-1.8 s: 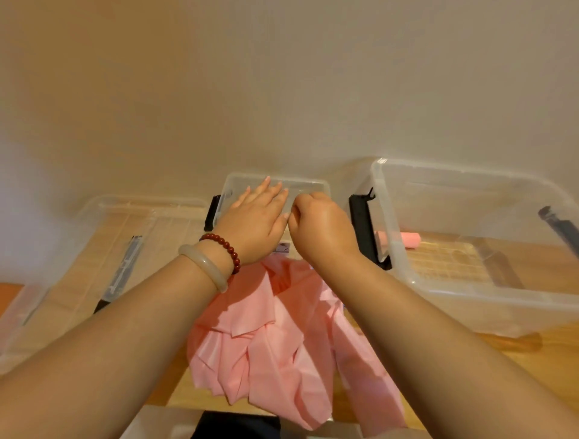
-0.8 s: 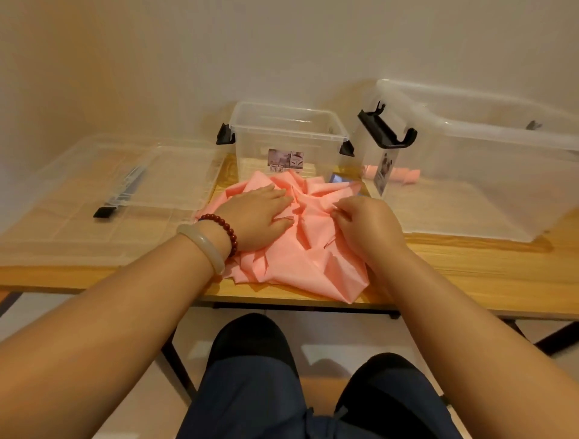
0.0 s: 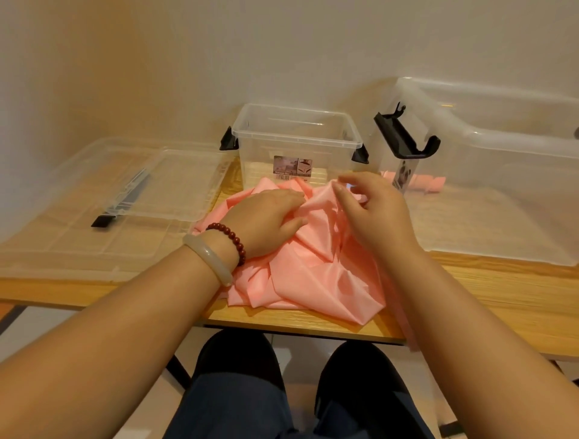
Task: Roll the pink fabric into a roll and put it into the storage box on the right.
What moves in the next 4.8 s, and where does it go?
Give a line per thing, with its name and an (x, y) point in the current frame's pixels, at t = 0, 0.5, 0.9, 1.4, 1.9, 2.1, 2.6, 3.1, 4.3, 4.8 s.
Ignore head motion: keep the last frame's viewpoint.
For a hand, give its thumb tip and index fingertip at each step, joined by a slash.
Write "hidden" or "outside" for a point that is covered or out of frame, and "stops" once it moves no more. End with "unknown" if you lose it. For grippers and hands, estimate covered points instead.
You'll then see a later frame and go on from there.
pink fabric: (309, 249) (315, 249) (308, 246) (316, 219) (301, 229) (308, 246) (308, 239) (304, 211) (301, 220) (298, 230)
left hand: (306, 216)/(305, 202) (319, 197)/(324, 176) (292, 186)/(304, 184) (321, 154)/(318, 111) (278, 162)/(302, 148) (309, 193)/(321, 176) (301, 169)/(309, 151) (280, 121)/(282, 101) (272, 153)/(276, 141) (272, 151)/(275, 138)
right hand: (337, 184)/(339, 171) (349, 211)/(349, 195) (351, 198)/(340, 194) (356, 135)/(342, 108) (344, 209)/(340, 188) (352, 218)/(346, 222) (351, 183)/(331, 177) (337, 68)/(313, 44) (317, 90)/(312, 93) (290, 135)/(301, 138)

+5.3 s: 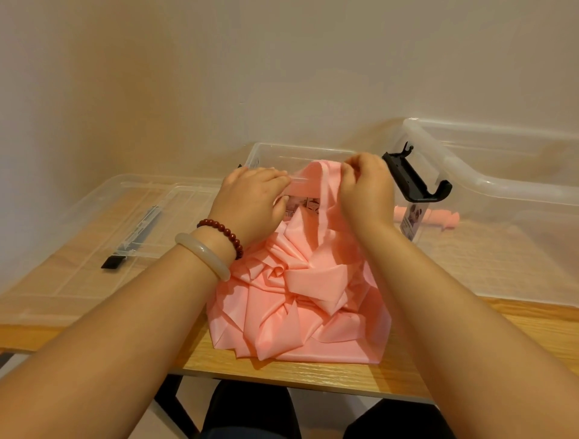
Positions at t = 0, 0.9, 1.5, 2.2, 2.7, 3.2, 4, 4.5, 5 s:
left hand: (284, 192)/(290, 174) (288, 190)/(296, 179) (285, 191)/(298, 175) (279, 188)/(295, 174) (298, 188)/(300, 164) (297, 177)/(297, 183) (288, 184)/(283, 169) (270, 157)/(267, 158) (283, 153)/(281, 145)
right hand: (349, 163)/(342, 166) (324, 172)/(316, 175) (307, 178)/(311, 174) (341, 165)/(334, 172) (332, 187)/(340, 182) (348, 193)/(335, 172) (333, 187)/(329, 182) (350, 168)/(339, 164) (335, 166)/(330, 167)

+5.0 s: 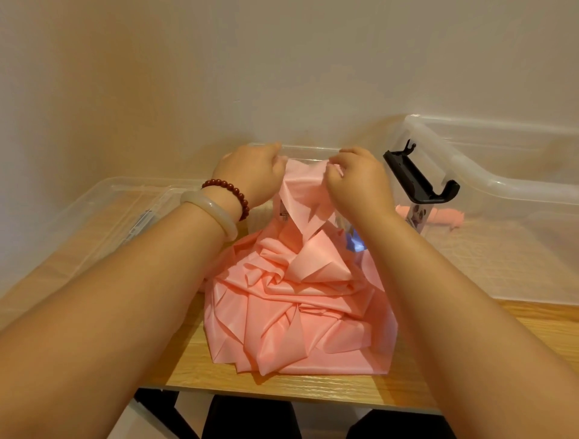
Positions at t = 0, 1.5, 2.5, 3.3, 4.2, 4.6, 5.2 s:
pink fabric: (306, 264) (303, 271) (302, 260) (301, 250) (302, 261) (300, 263) (298, 253)
left hand: (281, 154)/(279, 145) (285, 163)/(277, 151) (257, 162)/(266, 146) (256, 138)/(260, 128) (265, 137)/(269, 128) (292, 184)/(288, 175) (260, 126)/(260, 129)
right hand: (336, 166)/(330, 168) (312, 177)/(331, 207) (363, 165)/(355, 168) (337, 152)/(333, 146) (338, 152)/(334, 153) (333, 163)/(353, 171) (342, 150)/(339, 154)

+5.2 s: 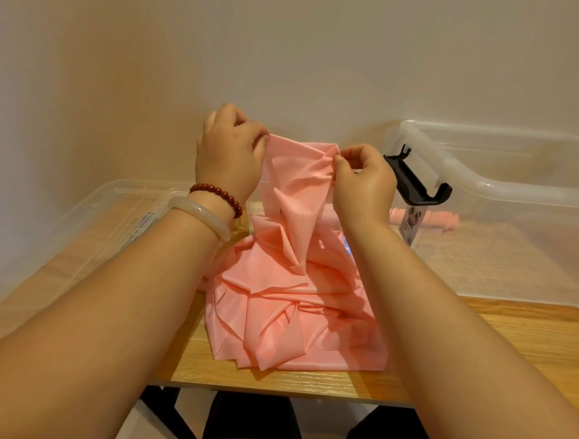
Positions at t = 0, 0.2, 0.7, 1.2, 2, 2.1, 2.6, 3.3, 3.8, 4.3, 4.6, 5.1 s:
pink fabric: (297, 253) (298, 252) (300, 253) (301, 251) (299, 244) (299, 247) (296, 262) (296, 256) (285, 256) (290, 258) (292, 261) (298, 253)
left hand: (261, 130)/(261, 134) (256, 121)/(258, 124) (301, 162)/(273, 119) (303, 164)/(269, 116) (282, 139)/(266, 83) (279, 149)/(275, 93) (285, 175)/(279, 152) (270, 159)/(271, 163) (267, 157)/(271, 148) (269, 180)/(270, 177) (268, 177)/(272, 178) (258, 133)/(260, 140)
right hand: (339, 154)/(336, 158) (348, 154)/(345, 152) (326, 155)/(339, 139) (332, 171)/(343, 132) (347, 160)/(355, 131) (347, 170)/(349, 133) (317, 183)/(345, 191) (357, 194)/(347, 171) (290, 172)/(310, 181) (333, 185)/(321, 195) (344, 183)/(352, 177) (356, 177)/(338, 169)

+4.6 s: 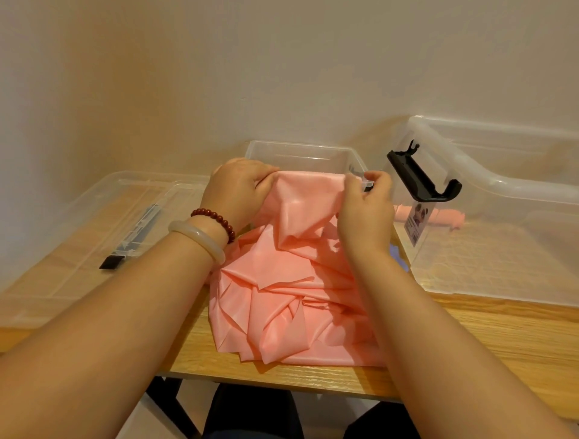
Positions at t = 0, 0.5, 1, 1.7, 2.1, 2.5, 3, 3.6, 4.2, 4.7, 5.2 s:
pink fabric: (297, 255) (303, 248) (293, 259) (307, 261) (307, 259) (305, 262) (314, 255) (308, 250) (308, 250) (318, 254) (304, 237)
left hand: (274, 170)/(278, 171) (265, 124)/(266, 132) (286, 186)/(283, 177) (301, 193)/(293, 165) (291, 193)/(298, 166) (285, 189)/(278, 156) (291, 164)/(271, 117) (285, 171)/(264, 113) (267, 158)/(250, 107) (294, 196)/(246, 147) (273, 128)/(250, 76)
right hand: (351, 177)/(359, 172) (363, 172)/(345, 163) (299, 186)/(330, 192) (350, 183)/(355, 172) (347, 211)/(356, 169) (332, 201)/(331, 212) (345, 153)/(356, 153) (330, 193)/(325, 193) (332, 216)/(335, 185) (353, 180)/(350, 166) (351, 173)/(339, 142)

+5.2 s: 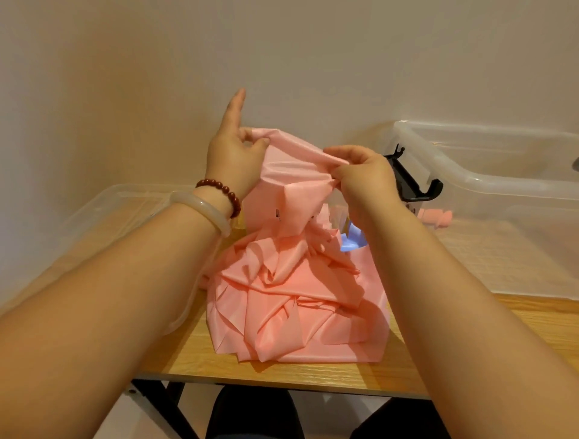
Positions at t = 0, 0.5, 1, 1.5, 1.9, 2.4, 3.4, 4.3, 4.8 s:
pink fabric: (297, 240) (293, 259) (291, 260) (298, 260) (295, 256) (302, 255) (299, 248) (298, 248) (299, 259)
left hand: (262, 138)/(239, 91) (262, 155)/(261, 142) (271, 187)/(278, 197) (279, 178)/(282, 183) (262, 173)/(266, 177) (266, 171)/(270, 176) (275, 164)/(286, 167) (275, 181)/(245, 128) (265, 176)/(266, 143)
right hand: (339, 178)/(326, 149) (336, 172)/(339, 163) (323, 198)/(310, 201) (290, 196)/(296, 193) (335, 214)/(324, 210) (313, 200)/(307, 202) (344, 184)/(332, 176) (341, 168)/(335, 164) (334, 170)/(335, 163)

